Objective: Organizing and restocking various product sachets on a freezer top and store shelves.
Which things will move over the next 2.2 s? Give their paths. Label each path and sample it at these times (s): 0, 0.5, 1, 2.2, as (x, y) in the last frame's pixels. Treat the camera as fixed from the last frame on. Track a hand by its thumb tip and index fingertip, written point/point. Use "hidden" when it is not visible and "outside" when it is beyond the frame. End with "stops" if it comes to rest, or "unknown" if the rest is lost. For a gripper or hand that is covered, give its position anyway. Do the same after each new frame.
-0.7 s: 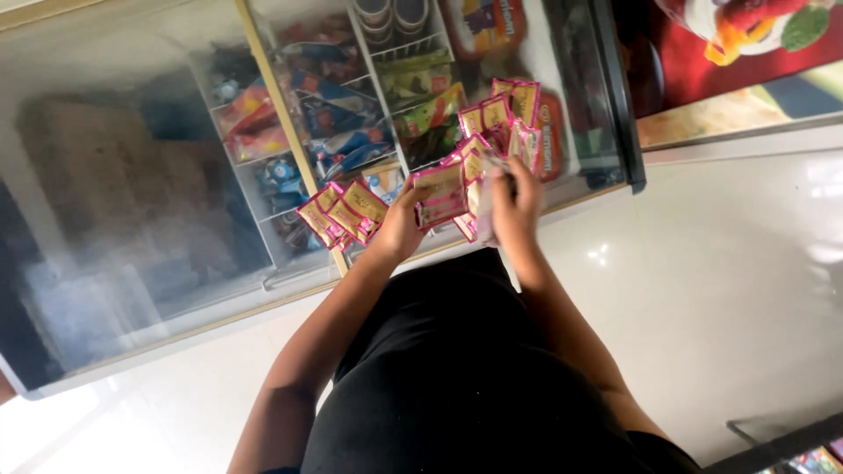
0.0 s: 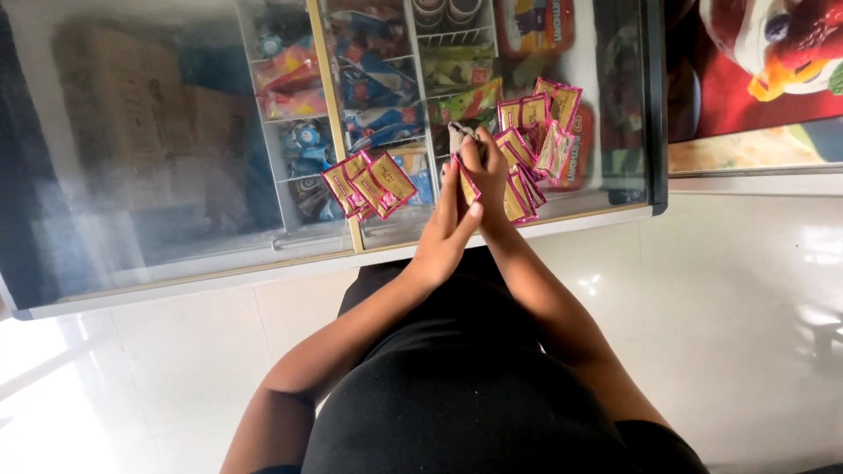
pink and gold sachet: (468, 184) (378, 177) hidden (381, 190)
striped wiping cloth: (462, 138) (430, 244) (409, 177) (577, 142)
left hand: (469, 202)/(444, 161) (367, 175)/(365, 171) (377, 179)/(395, 162) (488, 184)/(478, 167)
right hand: (461, 145)/(460, 144) (419, 214)/(416, 210) (413, 190)/(411, 168) (598, 105)/(590, 93)

